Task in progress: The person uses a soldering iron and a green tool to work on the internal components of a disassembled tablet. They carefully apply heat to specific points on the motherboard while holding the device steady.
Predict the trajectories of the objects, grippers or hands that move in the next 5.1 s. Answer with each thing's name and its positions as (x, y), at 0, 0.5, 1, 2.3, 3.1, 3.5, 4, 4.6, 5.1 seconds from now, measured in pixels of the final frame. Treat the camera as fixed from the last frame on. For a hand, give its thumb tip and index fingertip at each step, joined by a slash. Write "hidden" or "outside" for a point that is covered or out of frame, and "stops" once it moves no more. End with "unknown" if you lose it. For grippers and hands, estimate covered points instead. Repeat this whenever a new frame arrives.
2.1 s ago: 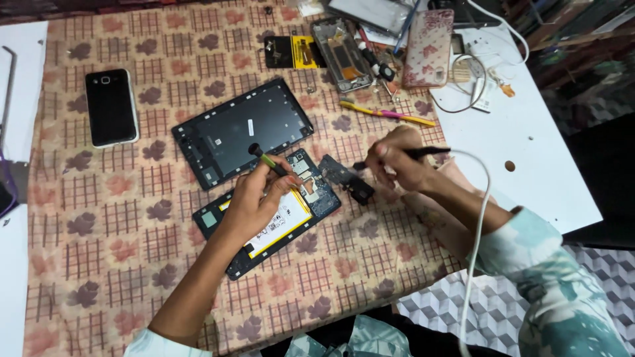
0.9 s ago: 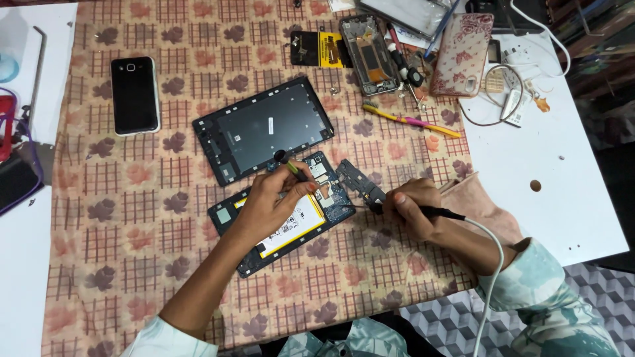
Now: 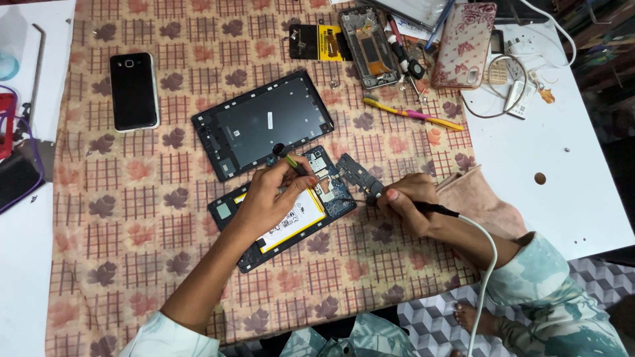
black soldering iron with white cord: (404, 203) (404, 204) (403, 205) (404, 199) (403, 202) (404, 204) (388, 193) (397, 195) (399, 194)
right hand: (391, 189)/(389, 213) (393, 192)/(393, 215) (393, 193)/(390, 213) (395, 183)/(394, 211) (391, 191)/(392, 214) (390, 191)/(394, 214) (366, 187)/(384, 206) (381, 195)/(397, 206) (381, 191)/(398, 205)

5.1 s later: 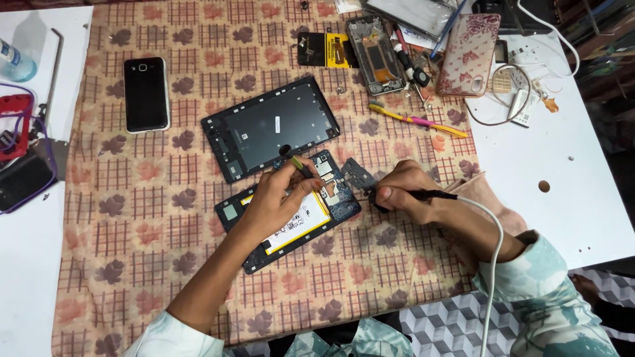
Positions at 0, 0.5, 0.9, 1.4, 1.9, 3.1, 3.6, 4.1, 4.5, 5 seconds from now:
right hand: (386, 191)/(402, 205) (387, 194)/(394, 211) (385, 195)/(397, 211) (385, 197)/(397, 213) (385, 197)/(392, 212) (387, 196)/(392, 211) (385, 196)/(394, 213) (386, 198)/(390, 213) stops

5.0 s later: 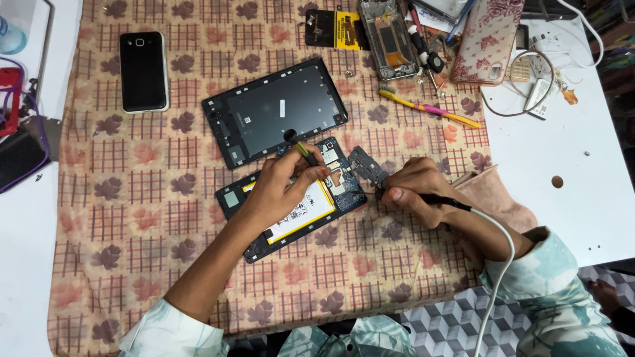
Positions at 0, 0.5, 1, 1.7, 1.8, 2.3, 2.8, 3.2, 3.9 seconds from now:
black soldering iron with white cord: (413, 197) (414, 197) (414, 197) (410, 197) (412, 193) (404, 193) (402, 194) (400, 197) (404, 199)
right hand: (396, 190)/(396, 204) (397, 191)/(399, 206) (396, 191)/(400, 206) (393, 191)/(407, 207) (396, 187)/(409, 204) (385, 189)/(405, 201) (382, 191)/(405, 200) (382, 193)/(401, 203) (382, 197)/(406, 208)

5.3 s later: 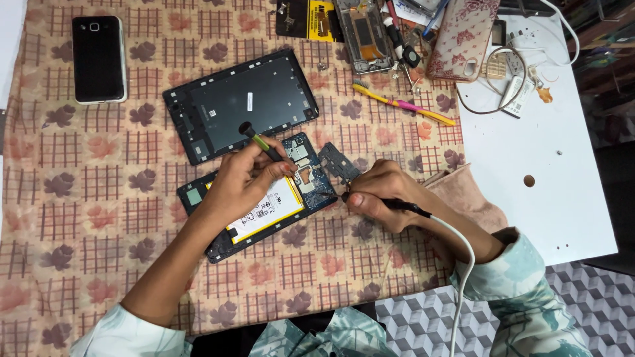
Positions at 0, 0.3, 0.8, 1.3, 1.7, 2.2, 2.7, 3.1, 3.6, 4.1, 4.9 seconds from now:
black soldering iron with white cord: (375, 202) (375, 203) (376, 204) (376, 203) (375, 203) (377, 205) (377, 207) (374, 215) (369, 203) (393, 189) (388, 204)
left hand: (285, 168)/(285, 155) (285, 169)/(285, 157) (285, 169)/(285, 156) (286, 168)/(286, 157) (286, 167)/(286, 156) (288, 166)/(287, 156) (288, 165)/(287, 155) (289, 164)/(289, 155) (280, 167)/(283, 158) (287, 173)/(286, 163) (285, 176)/(286, 169)
right hand: (352, 201)/(379, 211) (354, 202)/(379, 211) (354, 198)/(371, 212) (357, 196)/(366, 212) (350, 206)/(379, 212) (357, 199)/(375, 212) (353, 202)/(375, 214) (350, 205)/(372, 218) (351, 198)/(363, 207) (377, 179)/(374, 197) (370, 196)/(371, 212)

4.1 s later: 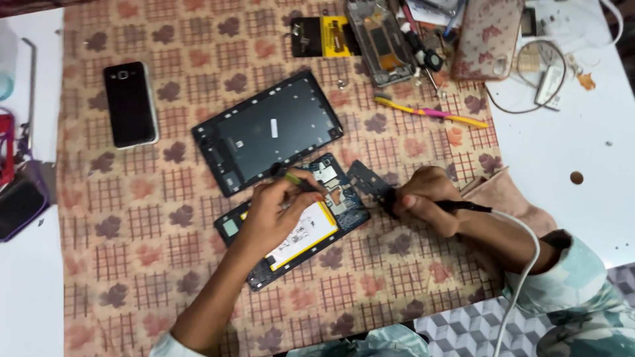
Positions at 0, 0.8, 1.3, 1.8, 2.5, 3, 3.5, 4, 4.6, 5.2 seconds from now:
black soldering iron with white cord: (429, 204) (424, 220) (417, 218) (417, 219) (414, 225) (414, 224) (414, 232) (414, 232) (414, 237) (412, 254)
right hand: (410, 197)/(409, 213) (405, 214)/(407, 228) (402, 215)/(405, 228) (398, 213)/(399, 227) (397, 218)/(406, 231) (397, 216)/(405, 233) (394, 227)/(407, 235) (394, 226)/(406, 235) (395, 231)/(411, 239) (390, 254)/(402, 251)

